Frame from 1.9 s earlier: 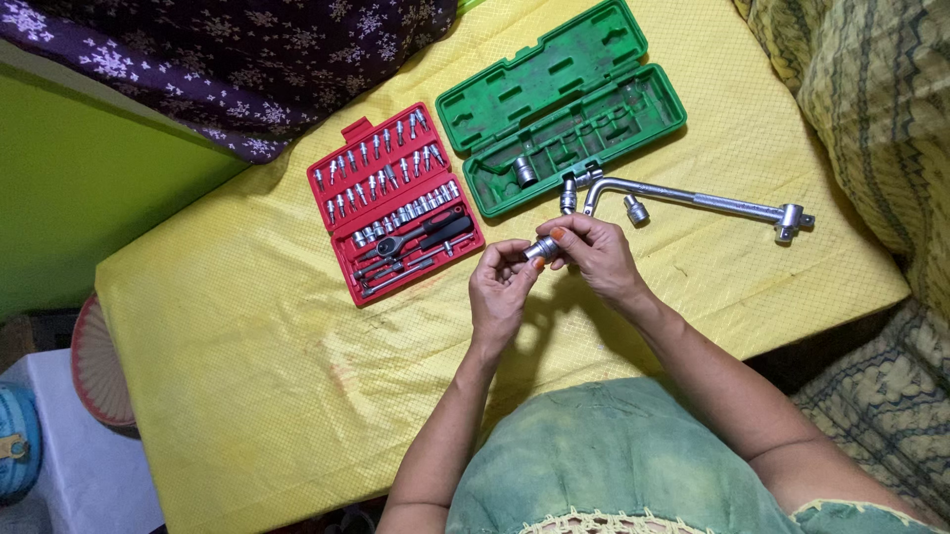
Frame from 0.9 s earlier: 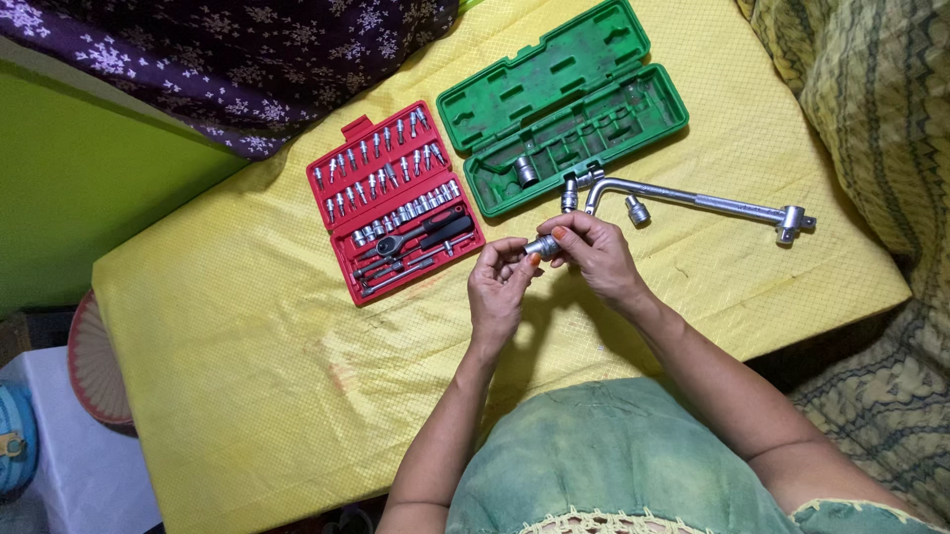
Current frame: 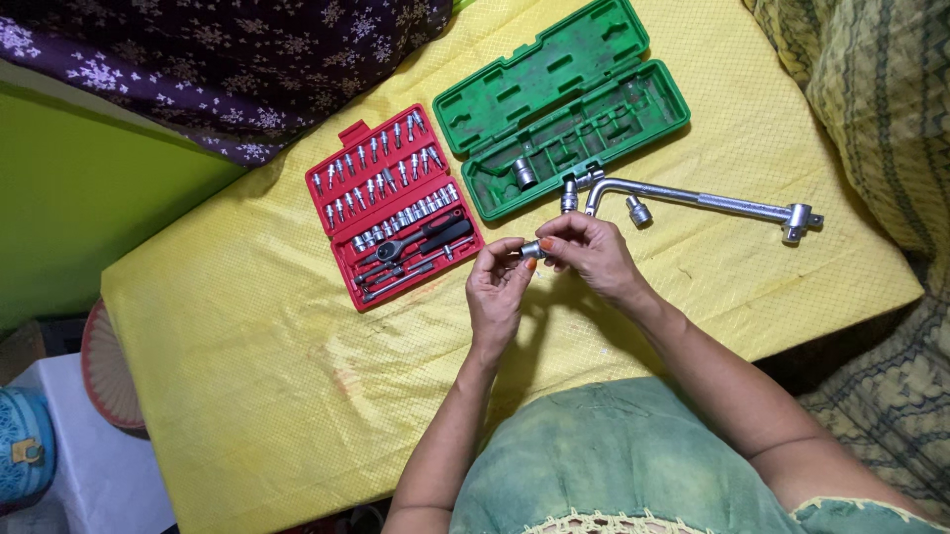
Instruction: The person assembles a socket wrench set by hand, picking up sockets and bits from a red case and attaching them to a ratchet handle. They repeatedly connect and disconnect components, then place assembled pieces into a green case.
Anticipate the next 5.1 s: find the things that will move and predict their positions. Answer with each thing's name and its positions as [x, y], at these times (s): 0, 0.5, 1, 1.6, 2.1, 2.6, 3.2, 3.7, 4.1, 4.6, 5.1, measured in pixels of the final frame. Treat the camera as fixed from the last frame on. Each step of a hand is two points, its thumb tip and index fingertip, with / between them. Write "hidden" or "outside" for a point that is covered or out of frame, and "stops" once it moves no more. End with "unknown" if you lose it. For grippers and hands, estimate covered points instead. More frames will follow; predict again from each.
medium chrome socket: [534, 251] [532, 244] [525, 250] [545, 255] [547, 259] [542, 258] [558, 263] [546, 264] [548, 262] [544, 258] [538, 256]
left hand: [531, 262]/[522, 242] [525, 258]/[510, 234] [514, 250]/[518, 232] [546, 266]/[540, 243] [551, 268]/[547, 246] [546, 266]/[542, 248] [553, 268]/[560, 262] [546, 268]/[554, 255] [537, 263]/[552, 250] [532, 258]/[537, 252] [525, 254]/[533, 251]

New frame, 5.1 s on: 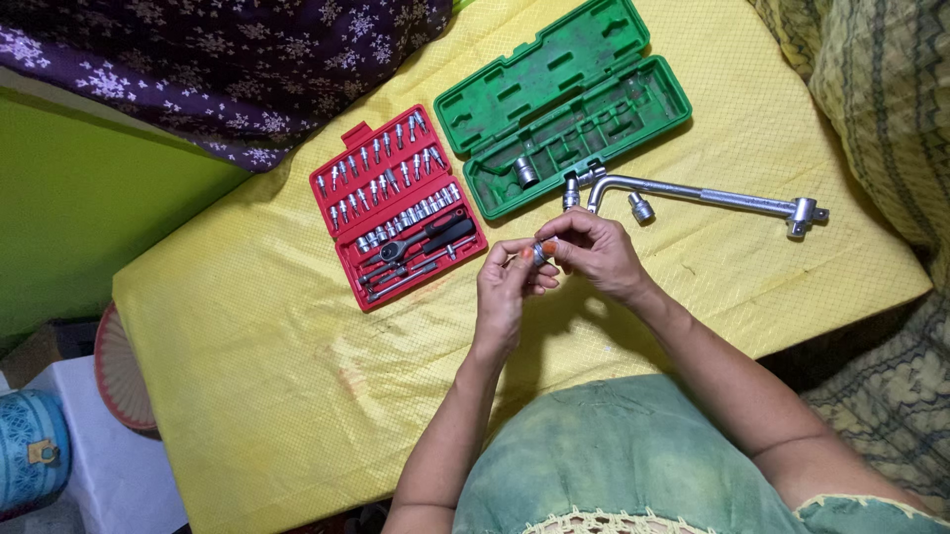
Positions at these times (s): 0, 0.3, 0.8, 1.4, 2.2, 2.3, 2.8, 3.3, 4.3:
medium chrome socket: [542, 252] [544, 251] [550, 247] [547, 249] [539, 255] [533, 251] [540, 257] [539, 252] [544, 172]
left hand: [529, 250]/[537, 247] [531, 250]/[532, 245] [536, 252]/[544, 252] [531, 253]/[535, 249] [535, 259]/[524, 238] [530, 255]/[518, 241] [537, 264]/[526, 245] [536, 264]/[531, 239] [540, 202]/[531, 167]
right hand: [550, 244]/[543, 236] [554, 239]/[547, 233] [558, 228]/[547, 229] [555, 234]/[546, 231] [555, 242]/[552, 232] [543, 262]/[543, 243] [551, 245]/[545, 238] [549, 248]/[543, 239] [554, 184]/[558, 173]

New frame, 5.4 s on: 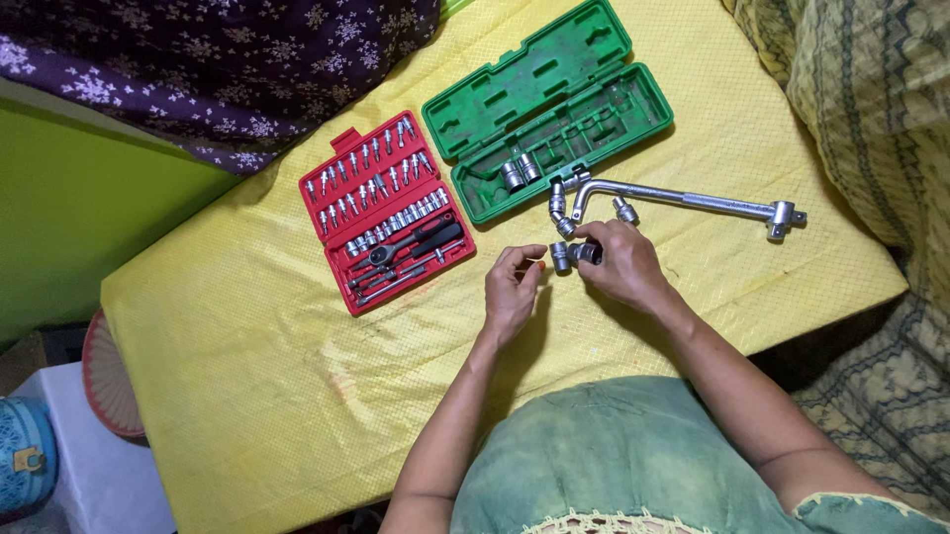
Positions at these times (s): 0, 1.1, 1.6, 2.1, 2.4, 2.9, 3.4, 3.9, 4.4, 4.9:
large chrome socket: [586, 254] [545, 274] [554, 275] [537, 264] [532, 265] [520, 282] [528, 282] [518, 281] [525, 284] [526, 273]
left hand: [539, 263]/[545, 250] [535, 270]/[538, 270] [553, 286]/[544, 275] [528, 277]/[520, 265] [520, 270]/[516, 267] [544, 291]/[533, 257] [547, 298]/[537, 260] [508, 272]/[519, 241] [511, 275]/[531, 261] [528, 283]/[524, 257]
right hand: [584, 262]/[581, 236] [541, 258]/[545, 261] [548, 238]/[548, 261] [549, 247]/[531, 244] [541, 258]/[531, 241] [534, 275]/[522, 261] [536, 263]/[533, 261] [537, 300]/[516, 262] [532, 270]/[533, 264] [538, 269]/[534, 252]

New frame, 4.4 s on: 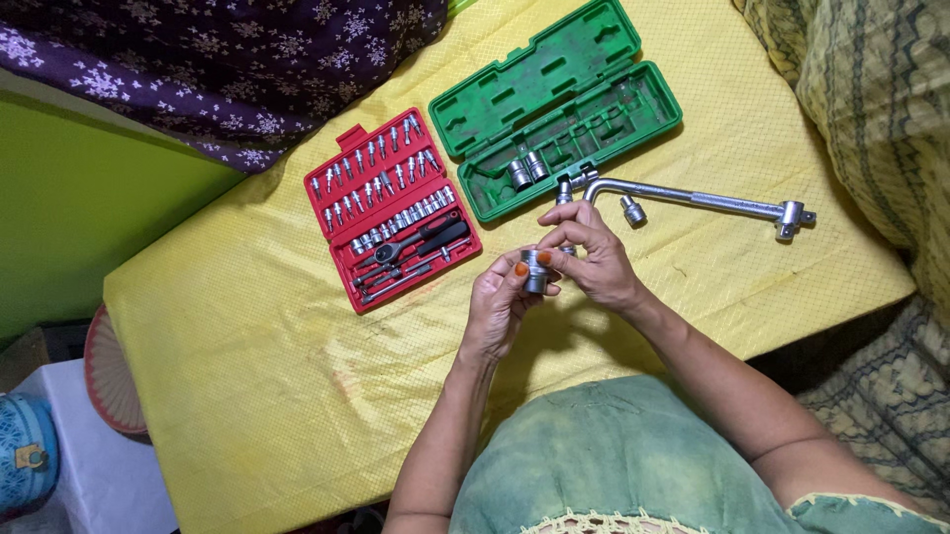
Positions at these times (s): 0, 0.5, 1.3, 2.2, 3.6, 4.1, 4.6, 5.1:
left hand: [520, 263]/[539, 250] [536, 272]/[532, 246] [542, 276]/[526, 246] [528, 269]/[522, 252] stops

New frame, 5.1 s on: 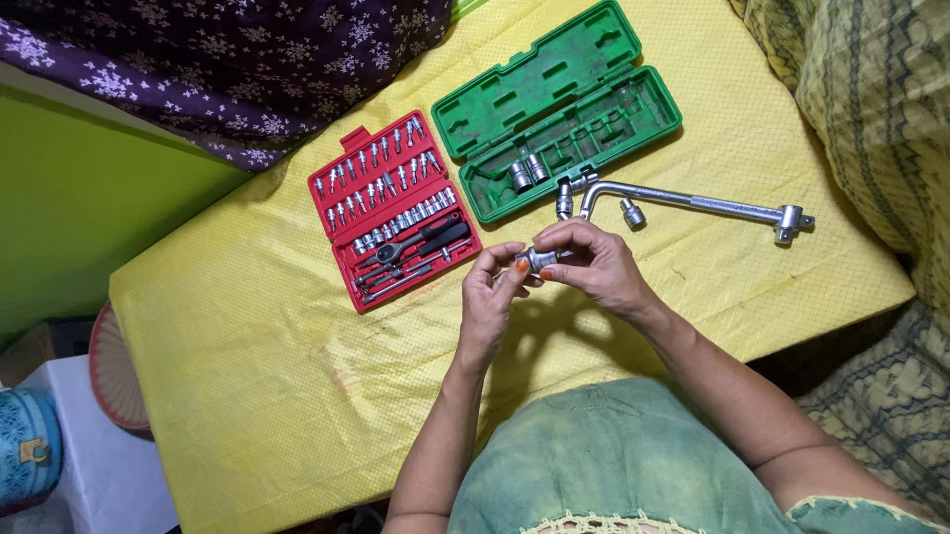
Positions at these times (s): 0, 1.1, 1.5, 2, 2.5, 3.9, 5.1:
left hand: [524, 266]/[522, 250] [526, 269]/[519, 247] [514, 258]/[516, 242] [536, 290]/[521, 233] [545, 292]/[516, 222] [546, 287]/[533, 258] [543, 283]/[532, 249]

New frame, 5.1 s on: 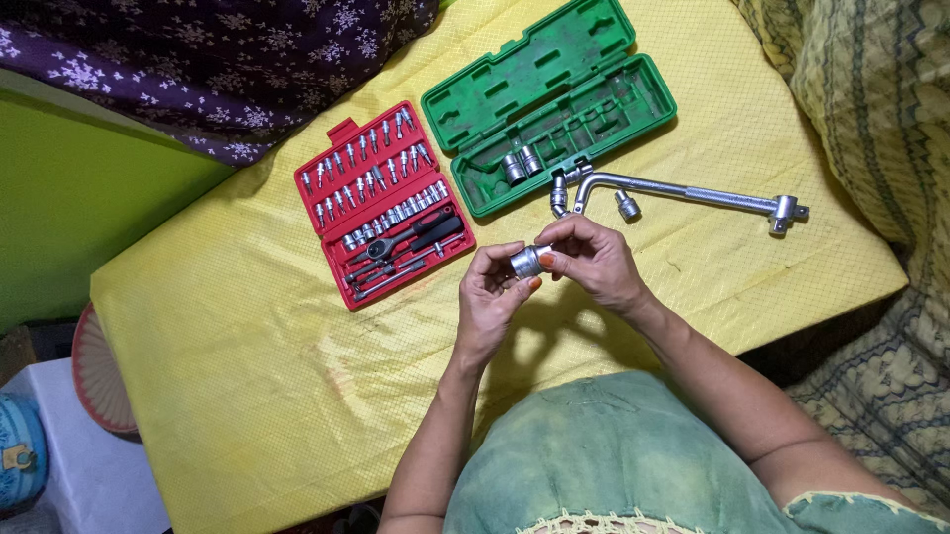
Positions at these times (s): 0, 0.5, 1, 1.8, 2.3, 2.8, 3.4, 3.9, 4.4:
large chrome socket: [530, 261] [532, 263] [532, 261] [530, 257] [526, 244] [518, 223] [510, 216] [515, 216] [526, 218]
left hand: [535, 280]/[523, 247] [537, 283]/[525, 249] [535, 280]/[523, 251] [521, 261]/[517, 243] [517, 244]/[515, 228] [506, 227]/[506, 211] [495, 211]/[498, 199] [507, 225]/[491, 194] [521, 234]/[507, 199]
right hand: [545, 260]/[541, 244] [548, 260]/[544, 249] [547, 257]/[540, 242] [547, 258]/[541, 240] [539, 244]/[535, 227] [532, 225]/[526, 207] [525, 219]/[520, 204] [523, 210]/[520, 197] [532, 193]/[528, 194]

